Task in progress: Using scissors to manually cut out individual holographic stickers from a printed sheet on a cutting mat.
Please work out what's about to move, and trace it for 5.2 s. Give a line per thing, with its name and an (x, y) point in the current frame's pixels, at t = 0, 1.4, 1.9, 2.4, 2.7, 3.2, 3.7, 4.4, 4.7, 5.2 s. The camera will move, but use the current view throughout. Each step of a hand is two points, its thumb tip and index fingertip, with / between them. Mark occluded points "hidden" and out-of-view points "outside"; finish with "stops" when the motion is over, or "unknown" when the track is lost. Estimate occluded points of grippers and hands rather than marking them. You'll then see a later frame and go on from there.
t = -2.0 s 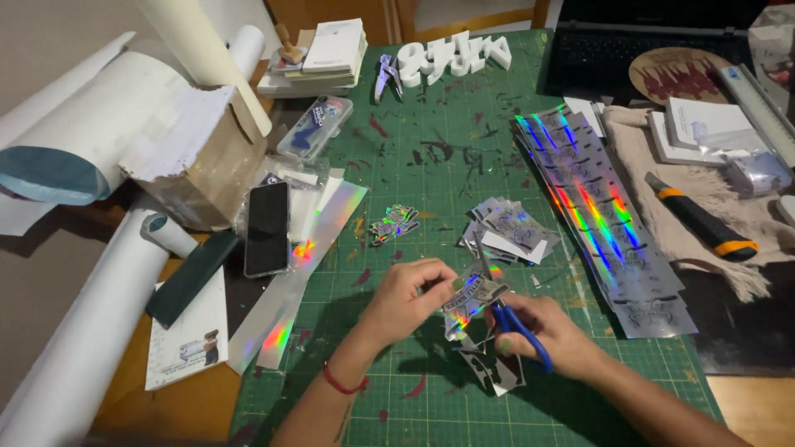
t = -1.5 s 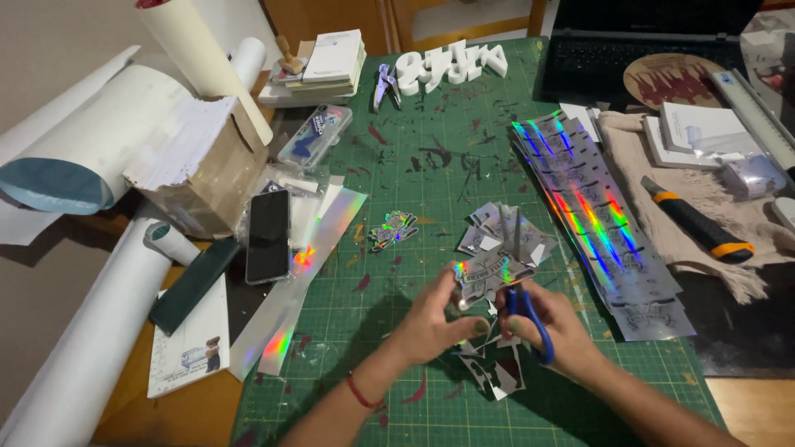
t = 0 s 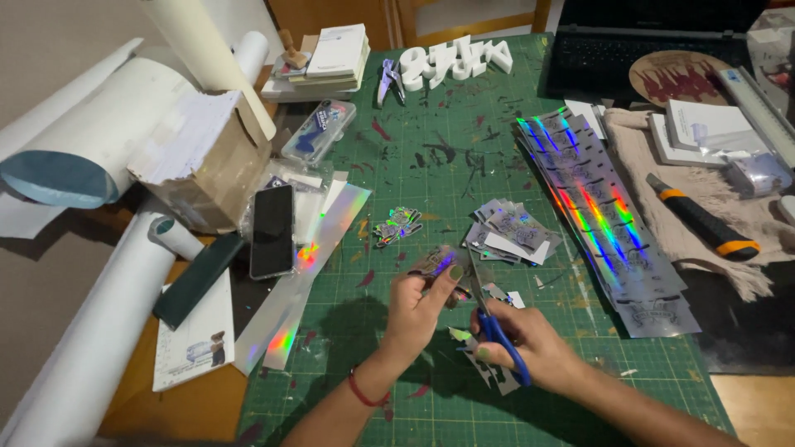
blue-handled scissors: (486, 317) (481, 312) (484, 309) (484, 308) (483, 306) (483, 304) (491, 305) (491, 304) stops
holographic sticker piece: (443, 268) (445, 273) (448, 273) (441, 269) (439, 266) (437, 265) (455, 285) (459, 283) (453, 280) (444, 270)
left hand: (457, 274)/(451, 306) (449, 274)/(429, 314) (455, 274)/(462, 287) (448, 268)/(450, 292) (445, 269)/(445, 300) (443, 266)/(435, 303) (467, 280)/(466, 305) (469, 280)/(466, 309) (461, 278)/(452, 304) (453, 270)/(432, 299)
right hand: (479, 347)/(476, 341) (475, 346)/(462, 336) (473, 341)/(460, 324) (477, 340)/(472, 332) (479, 338)/(476, 335) (478, 338)/(477, 336) (490, 341)/(468, 329) (483, 338)/(469, 325) (484, 337)/(479, 332) (484, 332)/(481, 328)

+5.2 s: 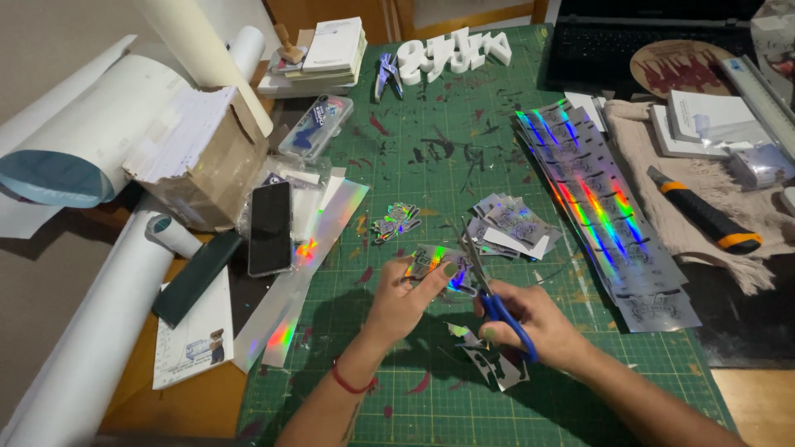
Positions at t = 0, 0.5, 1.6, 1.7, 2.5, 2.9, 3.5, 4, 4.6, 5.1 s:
holographic sticker piece: (442, 267) (441, 246) (448, 249) (448, 250) (443, 252) (442, 249) (441, 246) stops
left hand: (452, 267)/(432, 296) (446, 263)/(453, 275) (443, 261)/(430, 290) (443, 261)/(426, 292) (437, 258)/(420, 288) (433, 257)/(429, 282) (433, 254)/(430, 281) (433, 255)/(439, 272) (439, 255)/(443, 283) (440, 257)/(434, 287)
right hand: (484, 328)/(481, 325) (482, 326)/(481, 324) (476, 334)/(468, 324) (474, 334)/(467, 324) (481, 335)/(477, 330) (480, 333)/(478, 330) (479, 334)/(481, 332) (476, 329)/(481, 331) (468, 330)/(475, 330) (468, 331)/(475, 330)

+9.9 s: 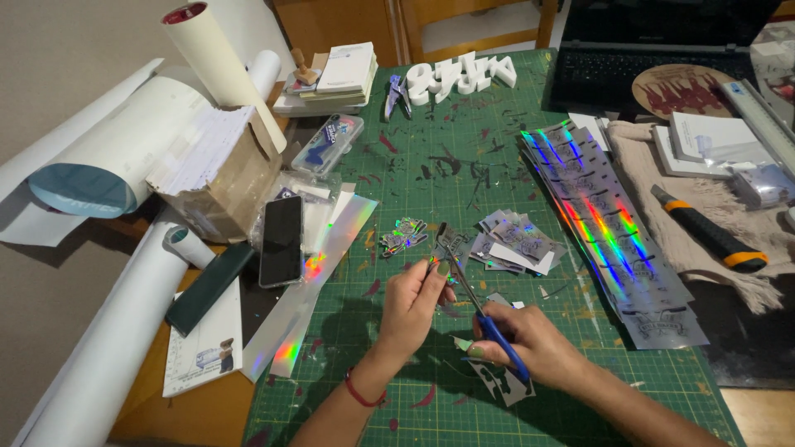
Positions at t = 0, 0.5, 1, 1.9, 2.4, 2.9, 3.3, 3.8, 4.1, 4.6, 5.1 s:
holographic sticker piece: (451, 258) (451, 258) (451, 258) (451, 257) (451, 258) (450, 261) (460, 267) (467, 266) (467, 261) (473, 262) (476, 267)
left hand: (444, 272)/(436, 300) (443, 272)/(439, 299) (443, 272)/(438, 299) (443, 271)/(445, 295) (443, 272)/(440, 299) (443, 272)/(441, 298) (454, 279)/(448, 304) (457, 281)/(457, 293) (460, 284)/(457, 296) stops

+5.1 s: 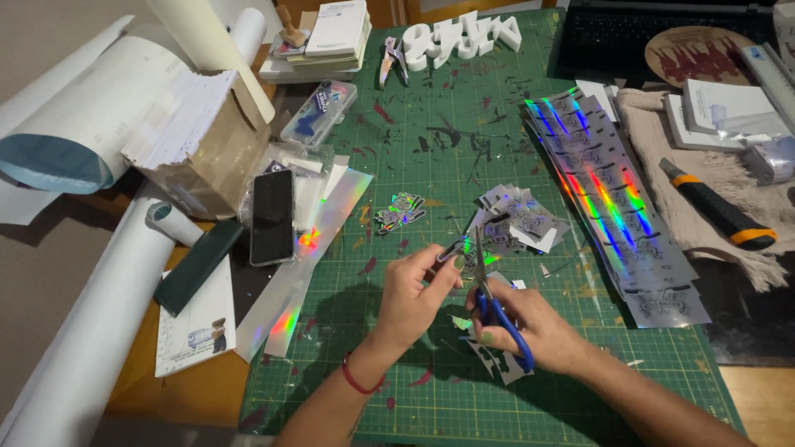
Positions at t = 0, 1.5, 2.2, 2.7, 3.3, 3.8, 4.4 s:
left hand: (457, 261)/(456, 281) (453, 260)/(449, 276) (461, 263)/(449, 281) (473, 273)/(468, 296) (479, 280)/(471, 305) (472, 277)/(466, 305) (474, 276)/(460, 302)
right hand: (482, 333)/(470, 318) (486, 338)/(481, 330) (485, 337)/(477, 328) (489, 339)/(470, 321) (500, 343)/(473, 325) (487, 340)/(476, 325) (482, 335)/(475, 319)

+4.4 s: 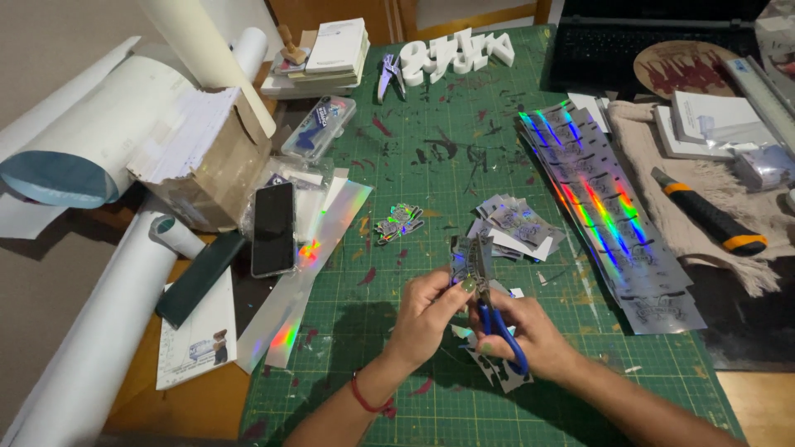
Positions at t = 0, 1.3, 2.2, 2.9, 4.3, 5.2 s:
holographic sticker piece: (468, 263) (471, 260) (458, 279) (464, 287) (470, 284) (477, 289)
left hand: (469, 284)/(456, 310) (449, 283)/(459, 283) (448, 268)/(423, 298) (452, 276)/(439, 301) (456, 273)/(446, 300) (476, 291)/(474, 312)
right hand: (478, 343)/(471, 327) (488, 338)/(483, 329) (484, 349)/(479, 339) (487, 354)/(472, 339) (494, 355)/(467, 331) (498, 351)/(473, 336)

